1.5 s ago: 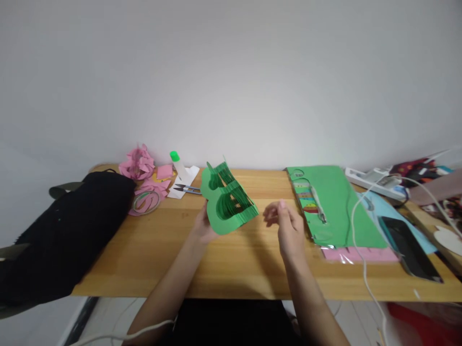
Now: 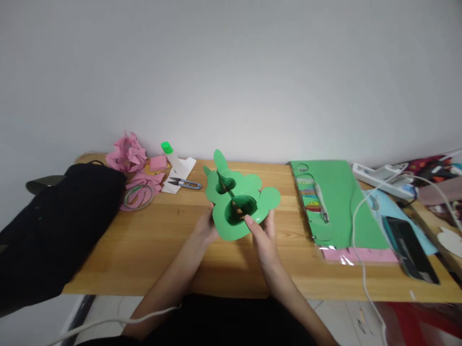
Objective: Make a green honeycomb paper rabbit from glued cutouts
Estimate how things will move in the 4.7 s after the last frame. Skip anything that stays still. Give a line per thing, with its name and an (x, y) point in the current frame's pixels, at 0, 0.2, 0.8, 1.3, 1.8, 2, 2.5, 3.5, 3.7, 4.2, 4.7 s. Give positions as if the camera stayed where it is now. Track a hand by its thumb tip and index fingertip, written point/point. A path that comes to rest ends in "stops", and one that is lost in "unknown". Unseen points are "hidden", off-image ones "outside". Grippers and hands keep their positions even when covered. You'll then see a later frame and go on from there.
green honeycomb paper rabbit: (237, 202) (241, 200) (253, 205) (260, 210) (262, 214) (261, 214) (246, 211) (241, 211) (241, 210) (245, 209) (247, 211)
left hand: (213, 201)/(234, 194) (220, 200)/(228, 191) (227, 204)/(232, 215) (239, 209)/(234, 222) (236, 209)/(234, 225) (235, 208)/(232, 223) (229, 206)/(225, 219) (233, 207)/(229, 218) (232, 206)/(228, 217) stops
right hand: (245, 215)/(256, 191) (252, 212)/(266, 191) (265, 218)/(284, 199) (269, 229)/(302, 208) (273, 242)/(307, 219) (281, 238)/(293, 210) (283, 221)/(269, 206) (253, 218)/(248, 217) (256, 217)/(249, 216) (261, 223)/(257, 215) (260, 227)/(266, 215)

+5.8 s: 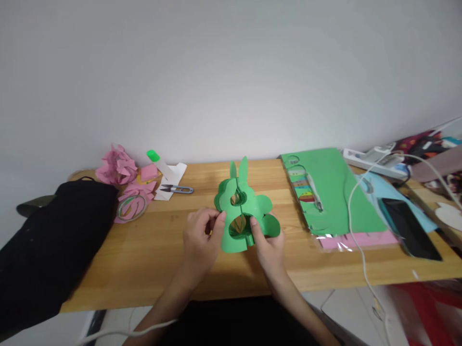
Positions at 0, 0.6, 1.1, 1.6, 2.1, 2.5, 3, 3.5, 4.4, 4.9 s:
left hand: (221, 214)/(220, 226) (221, 215)/(220, 227) (220, 213)/(218, 225) (219, 210)/(216, 221) (218, 210)/(217, 220) (222, 211)/(217, 221) (225, 213)/(222, 215) (230, 220)/(227, 208) (229, 233)/(226, 205) (225, 233)/(228, 204)
right hand: (252, 217)/(250, 211) (252, 219)/(249, 215) (252, 222)/(249, 214) (253, 226)/(252, 212) (248, 226)/(250, 211) (247, 227)/(247, 209) (251, 226)/(251, 207) (249, 225)/(251, 212) (245, 235)/(250, 213) (245, 236)/(251, 210)

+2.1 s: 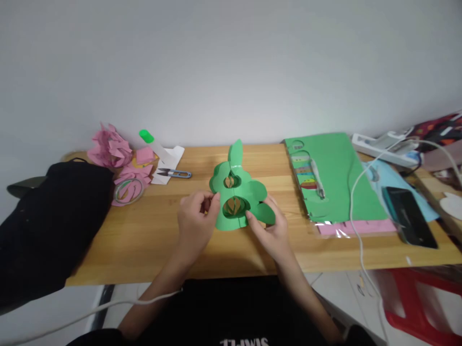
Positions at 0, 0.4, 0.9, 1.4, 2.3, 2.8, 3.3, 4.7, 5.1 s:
left hand: (216, 195)/(215, 205) (220, 196)/(214, 206) (224, 198)/(220, 200) (228, 205)/(226, 193) (227, 218)/(225, 190) (223, 218)/(227, 189) (225, 216)/(228, 189) stops
right hand: (247, 212)/(249, 197) (246, 212)/(247, 194) (250, 211)/(251, 192) (248, 210)/(251, 197) (243, 220)/(249, 198) stops

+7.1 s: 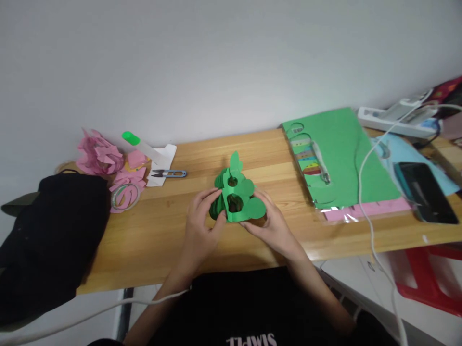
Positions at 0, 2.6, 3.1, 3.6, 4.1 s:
green honeycomb paper rabbit: (234, 194) hidden (253, 209) (248, 197) (241, 193)

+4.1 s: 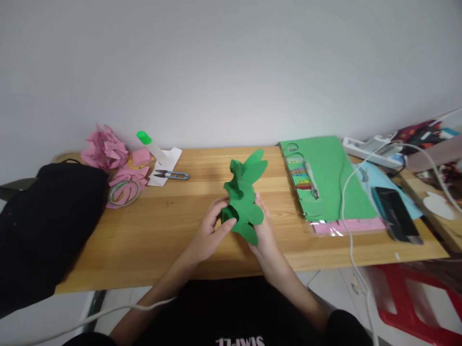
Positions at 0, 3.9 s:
green honeycomb paper rabbit: (242, 198) (219, 250)
right hand: (254, 193)/(244, 196) (251, 248)/(242, 239)

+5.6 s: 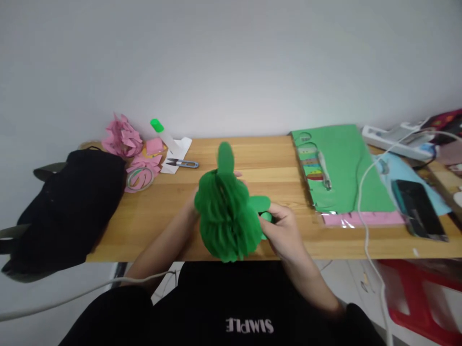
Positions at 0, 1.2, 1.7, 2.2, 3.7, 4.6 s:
green honeycomb paper rabbit: (227, 213) (233, 177) (239, 177) (247, 176) (256, 173) (240, 159)
right hand: (247, 216)/(246, 213) (245, 199)/(251, 177) (246, 190)/(254, 176) (247, 189)/(257, 176) (258, 186)/(263, 175) (246, 181)/(267, 152)

